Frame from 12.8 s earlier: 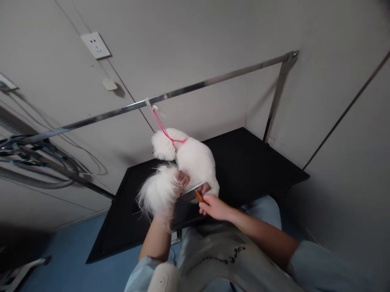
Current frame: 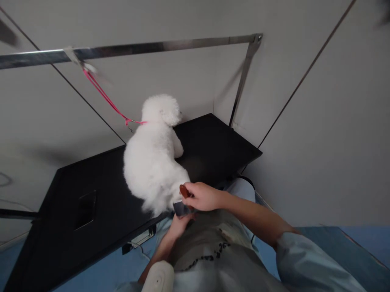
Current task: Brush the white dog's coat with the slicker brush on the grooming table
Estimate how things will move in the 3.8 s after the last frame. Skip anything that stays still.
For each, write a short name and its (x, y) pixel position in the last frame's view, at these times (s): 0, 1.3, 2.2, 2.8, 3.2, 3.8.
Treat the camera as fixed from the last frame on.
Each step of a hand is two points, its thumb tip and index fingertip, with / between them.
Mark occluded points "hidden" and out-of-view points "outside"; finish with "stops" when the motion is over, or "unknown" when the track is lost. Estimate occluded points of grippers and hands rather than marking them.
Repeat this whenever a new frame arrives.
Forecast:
slicker brush with wooden handle: (183, 200) (191, 176) (181, 188) (178, 185) (184, 176) (188, 174)
left hand: (195, 212)/(193, 208) (187, 220)/(189, 222) (191, 214)/(192, 215) (194, 216)/(195, 216) (177, 212)/(181, 220) (160, 221)/(162, 240)
right hand: (185, 192)/(187, 189) (189, 181)/(192, 176) (181, 190)/(181, 185) (180, 185)/(180, 180) (185, 178)/(187, 176) (191, 175)/(195, 174)

